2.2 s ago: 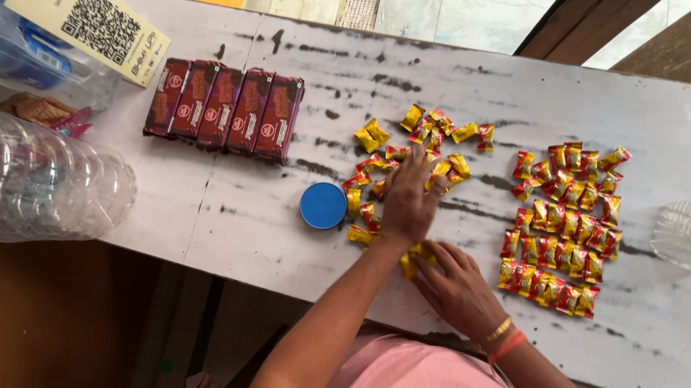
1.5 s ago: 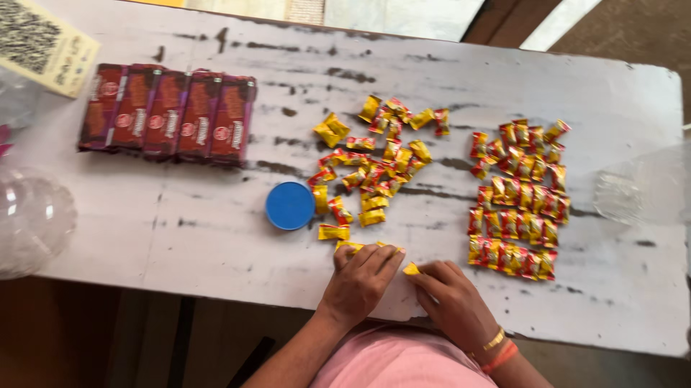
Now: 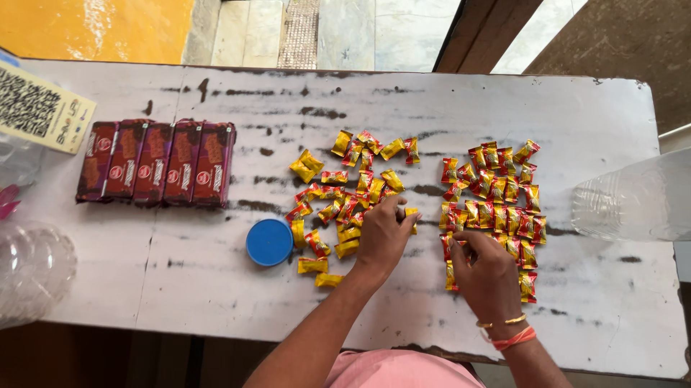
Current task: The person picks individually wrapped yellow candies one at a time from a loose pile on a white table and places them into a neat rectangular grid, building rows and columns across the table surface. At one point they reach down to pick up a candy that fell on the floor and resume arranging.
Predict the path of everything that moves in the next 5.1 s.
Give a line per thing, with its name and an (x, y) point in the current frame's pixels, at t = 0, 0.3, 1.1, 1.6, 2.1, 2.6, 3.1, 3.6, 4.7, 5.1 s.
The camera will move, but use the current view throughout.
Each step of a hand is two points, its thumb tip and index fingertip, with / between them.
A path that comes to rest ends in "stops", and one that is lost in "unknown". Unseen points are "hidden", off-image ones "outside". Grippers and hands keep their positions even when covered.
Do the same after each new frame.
yellow and red wrapped candy: (449, 169) (449, 169) (439, 168) (433, 166) (422, 168) (424, 169) (424, 169) (424, 169) (432, 160) (435, 158)
yellow wrapped candy: (411, 218) (424, 181) (400, 175) (390, 170) stops
left hand: (418, 215)/(404, 204) (432, 182)/(413, 179) (397, 161)/(407, 143) (396, 195)/(393, 185) (412, 244)/(420, 224) (413, 237)/(419, 222) (417, 238)/(414, 219) (414, 226)/(420, 207) (411, 180)/(429, 161) (415, 168)/(435, 161)
right hand: (453, 241)/(457, 234) (445, 226)/(445, 210) (419, 190)/(417, 175) (426, 180)/(434, 163) (424, 171)/(428, 156) (433, 169)/(440, 173) (503, 220)/(508, 218) (563, 237)/(558, 238) (551, 242)/(548, 242) (546, 242)/(546, 244)

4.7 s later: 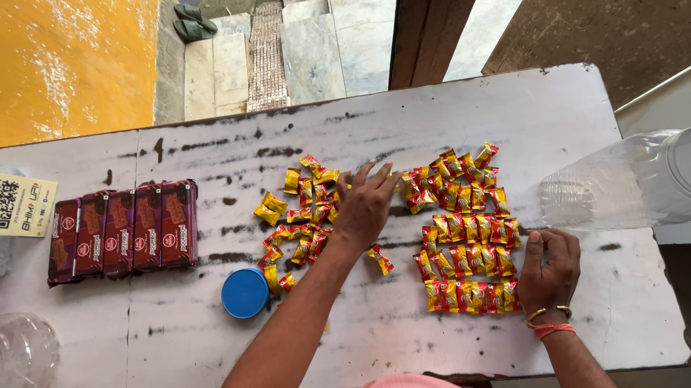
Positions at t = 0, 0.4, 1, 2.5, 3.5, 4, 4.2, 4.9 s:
left hand: (383, 195)/(397, 173) (385, 182)/(404, 171) (389, 177)/(394, 160) (424, 202)/(433, 186) (428, 182)/(458, 173) (457, 194)/(468, 185) (454, 184)/(458, 181) (458, 160)/(469, 146)
right hand: (535, 234)/(532, 234) (529, 235)/(531, 235) (524, 236)/(527, 237) (525, 236)/(529, 238) (523, 239)/(527, 239) stops

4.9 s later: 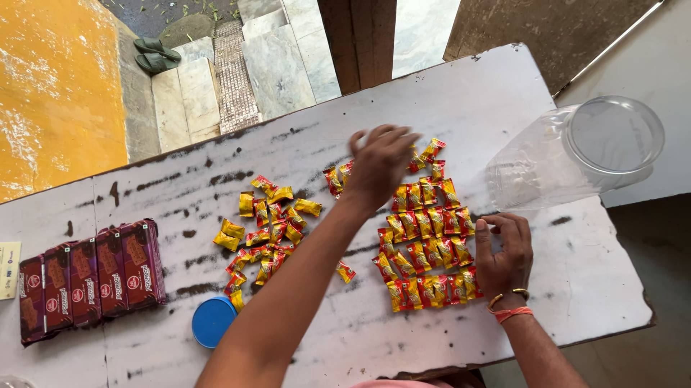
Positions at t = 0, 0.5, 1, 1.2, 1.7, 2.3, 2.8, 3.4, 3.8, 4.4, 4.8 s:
yellow and red wrapped candy: (433, 150) (433, 150) (433, 150) (433, 150) (433, 150) (433, 150) (433, 150) (433, 150) (433, 152) (420, 179) (423, 184)
yellow and red wrapped candy: (401, 198) (401, 191) (358, 198) stops
yellow and red wrapped candy: (448, 193) (448, 193) (448, 193) (448, 193) (448, 193) (440, 189) (403, 190) (395, 194) stops
yellow and red wrapped candy: (437, 170) (437, 170) (437, 170) (437, 170) (437, 170) (437, 170) (437, 170) (411, 186) (408, 191) stops
left hand: (408, 152)/(417, 137) (376, 272)/(367, 241) (381, 276)/(365, 244) (384, 275)/(366, 243) (383, 274)/(367, 244) (384, 274)/(369, 244) (384, 274)/(369, 244) (384, 275)/(369, 245) (384, 275)/(369, 246) (384, 275)/(368, 245) (409, 280)/(399, 242)
right hand: (480, 222)/(485, 220) (387, 225)/(406, 190) (374, 222)/(384, 188) (401, 224)/(420, 192) (410, 217)/(431, 188) (432, 212)/(445, 186) (414, 210)/(413, 196) (423, 208)/(422, 189) (447, 164)/(443, 145) (432, 193)/(425, 178) (451, 256)/(446, 240)

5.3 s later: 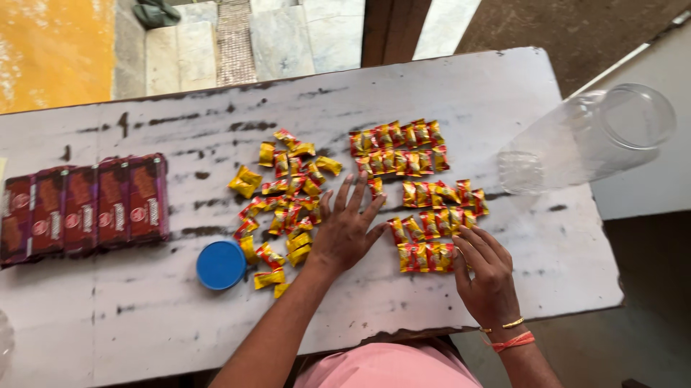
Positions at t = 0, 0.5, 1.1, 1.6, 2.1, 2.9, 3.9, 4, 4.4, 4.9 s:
yellow and red wrapped candy: (376, 189) (375, 192) (364, 190) (363, 188) (361, 194) stops
yellow and red wrapped candy: (409, 194) (410, 191) (376, 186) stops
yellow and red wrapped candy: (422, 194) hidden hidden (422, 195) (389, 184) stops
yellow and red wrapped candy: hidden hidden hidden hidden hidden (425, 193) (400, 191) stops
yellow and red wrapped candy: hidden hidden hidden hidden hidden (450, 191) (423, 191) (421, 186) (415, 188) (413, 188)
left hand: (385, 225)/(381, 196) (389, 234)/(380, 200) (383, 232)/(369, 203) (383, 229)/(369, 201) (379, 224)/(366, 198) (377, 222)/(361, 198) stops
right hand: (455, 252)/(455, 236) (418, 222)/(413, 201) (397, 222)/(388, 200) (435, 223)/(433, 205) (399, 214)/(395, 192) (438, 221)/(429, 199) (432, 204)/(425, 190) (429, 194)/(426, 180) (421, 200)/(422, 188) (448, 238)/(449, 227)

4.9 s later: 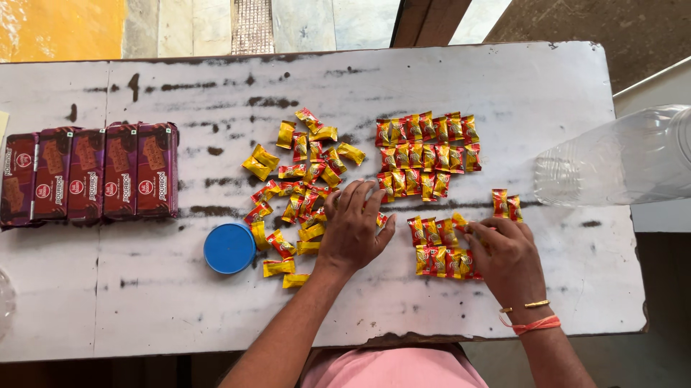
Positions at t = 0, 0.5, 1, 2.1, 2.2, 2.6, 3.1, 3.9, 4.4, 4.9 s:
yellow and red wrapped candy: (460, 223) (456, 183) stops
yellow and red wrapped candy: (500, 203) (496, 202) (493, 201) (469, 186) stops
yellow and red wrapped candy: (514, 209) (509, 204) (504, 200) (520, 228) stops
yellow and red wrapped candy: (382, 221) (382, 221) (382, 221) (375, 214) (372, 215) (389, 210) (387, 208) (389, 213) (388, 209) (372, 208)
yellow and red wrapped candy: (417, 231) (417, 231) (417, 231) (417, 231) (417, 231) (409, 224) (400, 216) stops
yellow and red wrapped candy: (432, 232) (432, 232) (432, 232) (432, 232) hidden hidden hidden (417, 211) (419, 216) (404, 214)
yellow and red wrapped candy: hidden hidden hidden hidden hidden hidden hidden hidden (462, 232) (436, 221)
left hand: (393, 219)/(379, 193) (390, 216)/(376, 190) (390, 218)/(375, 190) (381, 221)/(371, 206) (381, 230)/(376, 213) (393, 231)/(389, 208) (396, 231)/(389, 207) (396, 230)/(379, 205) (419, 258)/(430, 229) (421, 259)/(411, 222)
right hand: (469, 240)/(472, 227) (454, 195)/(463, 190) (496, 219)/(500, 206) (458, 230)/(459, 211) (432, 234)/(434, 215) (432, 234)/(436, 217) (408, 224)/(410, 204) (418, 216)/(423, 201) (468, 246)/(471, 234) (441, 234)/(442, 218)

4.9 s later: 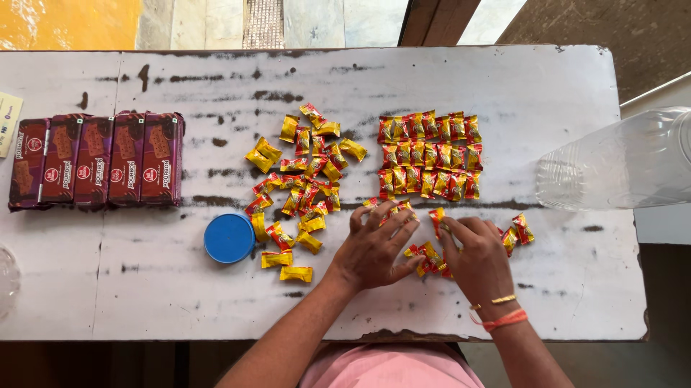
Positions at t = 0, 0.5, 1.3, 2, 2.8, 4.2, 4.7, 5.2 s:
yellow and red wrapped candy: (374, 204) (374, 210) (386, 214) stops
yellow and red wrapped candy: (437, 220) (425, 211) stops
yellow and red wrapped candy: hidden hidden hidden (474, 255) (441, 212) stops
yellow and red wrapped candy: hidden hidden hidden hidden (481, 238) (453, 215) stops
yellow and red wrapped candy: (417, 259) (417, 259) (417, 259) (417, 259) (417, 259) (417, 259) (418, 257) (399, 258)
left hand: (421, 258)/(413, 220) (381, 231)/(371, 209) (391, 236)/(380, 210) (386, 232)/(370, 209) (389, 231)/(374, 211) (392, 240)/(381, 222) (418, 275)/(423, 251) (396, 271)/(400, 250)
right hand: (442, 233)/(444, 218) (427, 228)/(430, 209) (411, 233)/(413, 210) (459, 251)/(463, 238) (463, 230)/(467, 210) (470, 228)/(474, 198) (470, 232)/(470, 208) (428, 275)/(427, 252)

